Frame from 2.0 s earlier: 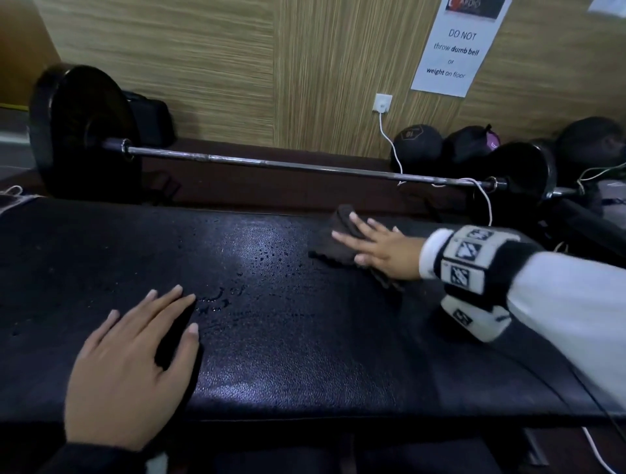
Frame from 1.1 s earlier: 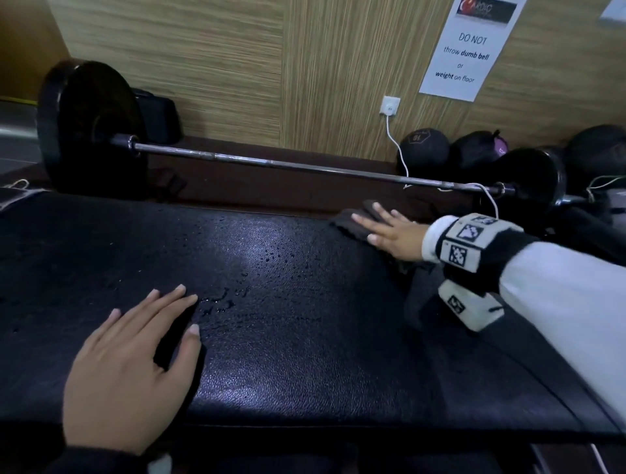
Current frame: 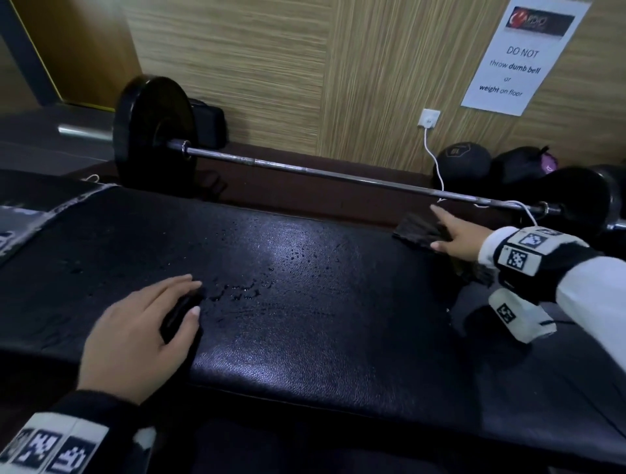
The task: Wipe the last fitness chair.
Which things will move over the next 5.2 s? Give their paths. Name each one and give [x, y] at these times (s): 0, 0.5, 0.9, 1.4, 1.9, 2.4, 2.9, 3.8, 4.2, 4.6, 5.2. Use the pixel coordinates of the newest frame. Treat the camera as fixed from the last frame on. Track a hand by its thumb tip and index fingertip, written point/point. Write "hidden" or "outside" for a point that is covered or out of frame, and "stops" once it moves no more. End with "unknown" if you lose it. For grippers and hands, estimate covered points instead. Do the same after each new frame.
dark cleaning cloth: [424, 233] [394, 227] [307, 217] [314, 262] [262, 228] [313, 229] [276, 266] [292, 273] [211, 283] [252, 348] [203, 373]
left hand: [195, 310]/[198, 286] [154, 307]/[154, 279] [156, 304]/[155, 277] [154, 306]/[155, 276] [154, 306]/[153, 276] [154, 304]/[154, 276] [153, 305]/[154, 276] [145, 304]/[146, 278] [103, 303]/[111, 276] stops
right hand: [432, 247]/[425, 211] [407, 236]/[400, 229] [320, 219]/[315, 212] [337, 272]/[308, 253] [278, 237]/[258, 214] [329, 232]/[307, 211] [295, 272]/[265, 251] [313, 291]/[291, 256] [220, 299]/[203, 266] [280, 364]/[236, 344] [230, 400]/[176, 380]

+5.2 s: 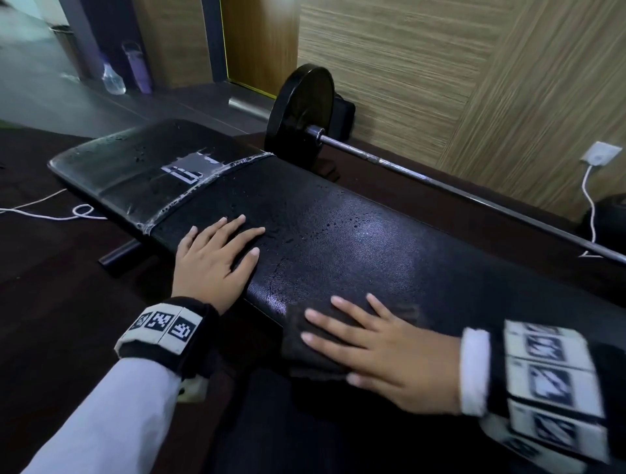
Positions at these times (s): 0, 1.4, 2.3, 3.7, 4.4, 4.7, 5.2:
dark cleaning cloth: [328, 342] [365, 346] [240, 273] [245, 231] [225, 245] [306, 248] [319, 271]
left hand: [254, 249]/[262, 229] [381, 352]/[316, 301] [265, 268]/[197, 257] [264, 233]/[218, 203] [242, 248]/[201, 218] [326, 253]/[278, 215] [242, 229]/[222, 208]
right hand: [346, 377]/[304, 337] [443, 244]/[463, 233] [444, 241]/[461, 230] [443, 242]/[460, 231] [444, 240]/[462, 230] [444, 240]/[461, 229] [386, 238]/[393, 219]

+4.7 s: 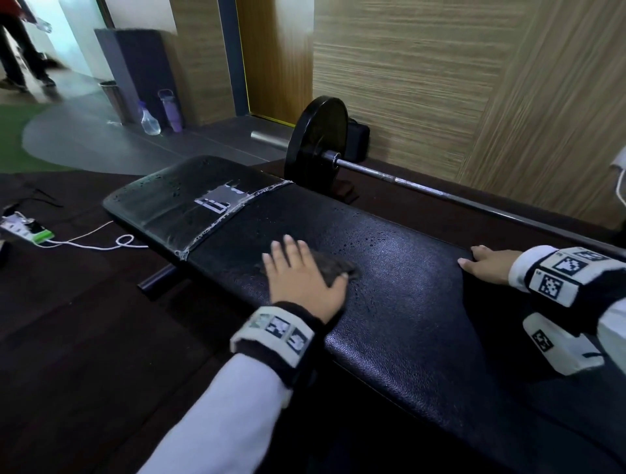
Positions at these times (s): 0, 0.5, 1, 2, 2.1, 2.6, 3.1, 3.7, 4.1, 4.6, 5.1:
dark cleaning cloth: [325, 268] [338, 290] [344, 291] [356, 259] [328, 265] [378, 225] [310, 242] [411, 244] [438, 266] [358, 231] [270, 227]
left hand: [343, 271]/[298, 239] [266, 252]/[248, 234] [254, 255]/[244, 231] [256, 255]/[247, 233] [256, 255]/[246, 232] [256, 255]/[247, 232] [253, 252]/[245, 228] [257, 256]/[243, 247] [258, 256]/[243, 252] [218, 214]/[181, 232] [217, 241]/[190, 240]
right hand: [460, 255]/[477, 244] [400, 256]/[406, 237] [345, 296]/[321, 269] [354, 280]/[338, 248] [323, 293]/[297, 266] [387, 228]/[377, 218] [313, 256]/[293, 237] [410, 236]/[406, 222] [438, 256]/[434, 250] [359, 218]/[355, 210] [272, 225]/[259, 212]

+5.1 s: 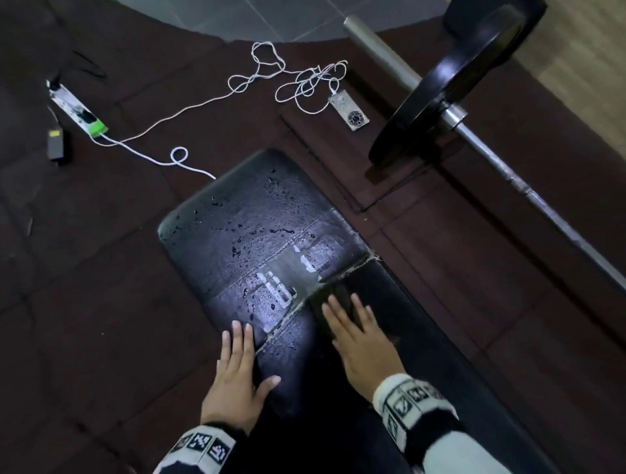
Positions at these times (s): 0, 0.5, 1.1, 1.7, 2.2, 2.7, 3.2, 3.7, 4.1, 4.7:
dark cleaning cloth: [335, 305] [392, 297] [407, 335] [354, 359] [314, 323] [249, 322] [272, 269] [294, 312] [246, 308] [289, 300]
left hand: [278, 368]/[250, 325] [284, 376]/[251, 323] [283, 392]/[251, 325] [250, 355]/[242, 326] [221, 330]/[198, 292] [216, 337]/[183, 290] [228, 338]/[198, 291] [226, 338]/[196, 290] [230, 341]/[192, 290] [249, 333]/[196, 289]
right hand: [339, 343]/[327, 305] [388, 323]/[388, 290] [412, 361]/[407, 327] [352, 394]/[351, 356] [300, 354]/[314, 319] [245, 360]/[237, 324] [262, 299]/[267, 267] [296, 337]/[294, 306] [252, 345]/[238, 311] [288, 325]/[285, 296]

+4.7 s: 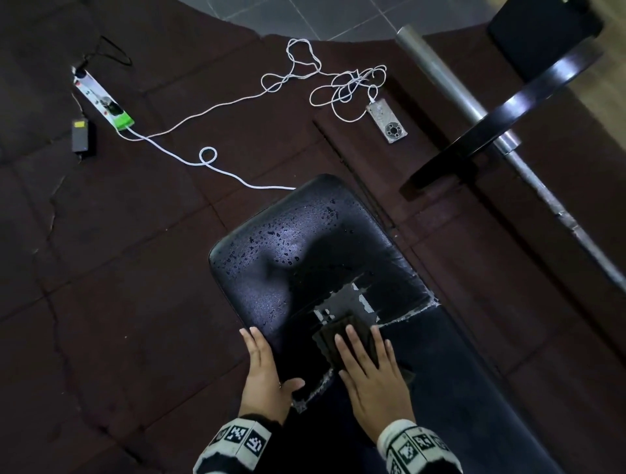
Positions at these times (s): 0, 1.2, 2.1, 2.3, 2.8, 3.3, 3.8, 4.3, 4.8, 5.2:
dark cleaning cloth: [346, 342] [351, 311] [360, 313] [334, 270] [365, 299] [395, 245] [384, 227] [297, 193] [341, 193] [301, 255]
left hand: [304, 374]/[250, 324] [303, 378]/[250, 327] [304, 377]/[249, 330] [305, 376]/[251, 329] [305, 375]/[250, 328] [291, 343]/[230, 294] [283, 341]/[232, 298] [285, 335]/[229, 299] stops
right hand: [346, 369]/[341, 336] [345, 345]/[333, 316] [353, 342]/[344, 310] [327, 300]/[316, 275] [358, 319]/[353, 297] [382, 250]/[401, 225] [377, 228]/[390, 222] [290, 210]/[294, 194] [336, 209]/[339, 186] [310, 282]/[293, 256]

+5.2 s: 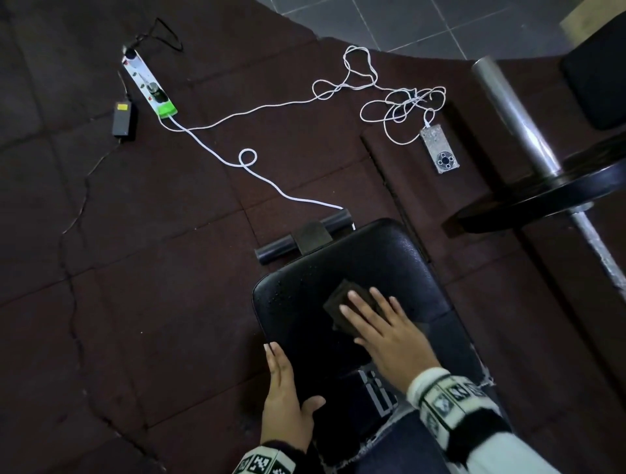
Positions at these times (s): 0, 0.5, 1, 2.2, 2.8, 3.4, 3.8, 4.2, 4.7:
dark cleaning cloth: [352, 306] [353, 257] [343, 321] [331, 299] [324, 333] [276, 333] [329, 309] [293, 324] [340, 468]
left hand: [325, 388]/[269, 340] [324, 388]/[269, 342] [324, 392]/[274, 343] [347, 313]/[336, 278] [353, 358]/[335, 324] [292, 342]/[264, 315] [349, 330]/[337, 305] [303, 325]/[273, 297] [335, 453]/[299, 432]
right hand: [359, 338]/[344, 306] [348, 286]/[349, 252] [341, 354]/[338, 325] [453, 376]/[484, 349] [458, 371]/[475, 348] [452, 376]/[481, 348] [453, 375]/[479, 348] [443, 373]/[484, 352] [437, 373]/[478, 347]

